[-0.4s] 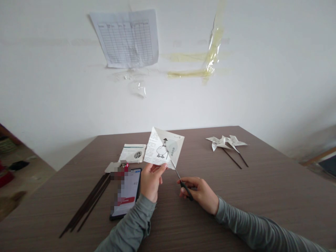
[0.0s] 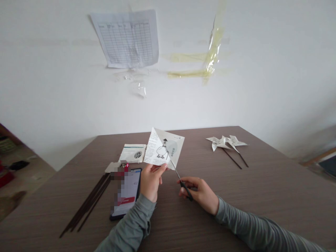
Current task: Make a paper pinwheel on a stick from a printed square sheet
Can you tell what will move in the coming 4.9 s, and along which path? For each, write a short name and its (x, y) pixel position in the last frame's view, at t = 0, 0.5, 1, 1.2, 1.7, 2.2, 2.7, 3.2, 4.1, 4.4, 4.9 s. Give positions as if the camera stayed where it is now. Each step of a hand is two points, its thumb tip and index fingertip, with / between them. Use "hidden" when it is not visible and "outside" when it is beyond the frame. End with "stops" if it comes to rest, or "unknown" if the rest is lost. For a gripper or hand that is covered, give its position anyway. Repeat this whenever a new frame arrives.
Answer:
square paper printed with a duck drawing: (164, 148) (167, 150) (167, 150) (167, 151) (168, 151) (170, 153) stops
left hand: (170, 163)/(164, 162) (172, 165)/(166, 163) (172, 165)/(166, 163) (172, 164)/(166, 163) (171, 163)/(166, 164) (173, 165)/(167, 164) (174, 165)/(167, 165) stops

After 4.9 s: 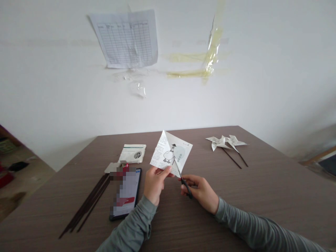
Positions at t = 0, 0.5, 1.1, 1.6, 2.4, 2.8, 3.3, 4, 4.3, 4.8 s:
square paper printed with a duck drawing: (172, 154) (167, 152) (172, 156) (177, 162) (178, 160) (177, 161) (180, 155) (178, 159) stops
black-handled scissors: (182, 180) (182, 181) (195, 164) (194, 161) (195, 163) (195, 163) (197, 162) (195, 165) (196, 165) (194, 167)
left hand: (174, 166)/(169, 167) (171, 165)/(166, 164) (170, 162)/(166, 167) (171, 163)/(168, 169) (173, 166)/(168, 171) (173, 165)/(168, 171) (175, 165)/(169, 168) (175, 168)/(173, 169) (180, 172)/(176, 169) (181, 174)/(177, 171)
right hand: (174, 187)/(176, 186) (174, 189)/(176, 184) (191, 166)/(190, 161) (194, 166)/(193, 160) (190, 169)/(192, 161) (190, 169)/(192, 161) (190, 167)/(193, 161) (189, 169)/(192, 163) stops

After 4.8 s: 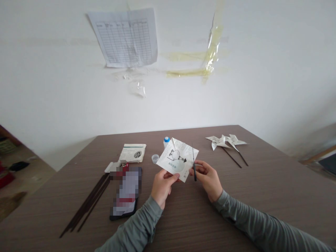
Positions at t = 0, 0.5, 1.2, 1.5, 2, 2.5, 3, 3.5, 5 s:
square paper printed with a duck drawing: (178, 158) (169, 153) (165, 150) stops
black-handled scissors: (194, 167) (192, 168) (187, 177) (186, 178) (184, 182) (183, 183) stops
left hand: (182, 174)/(178, 170) (173, 168)/(169, 168) (171, 165)/(165, 166) (170, 164)/(165, 163) stops
right hand: (188, 170)/(192, 164) (186, 169)/(185, 166) (181, 181)/(180, 177) (181, 184)/(178, 177) (177, 188)/(177, 185) (178, 192)/(176, 188) stops

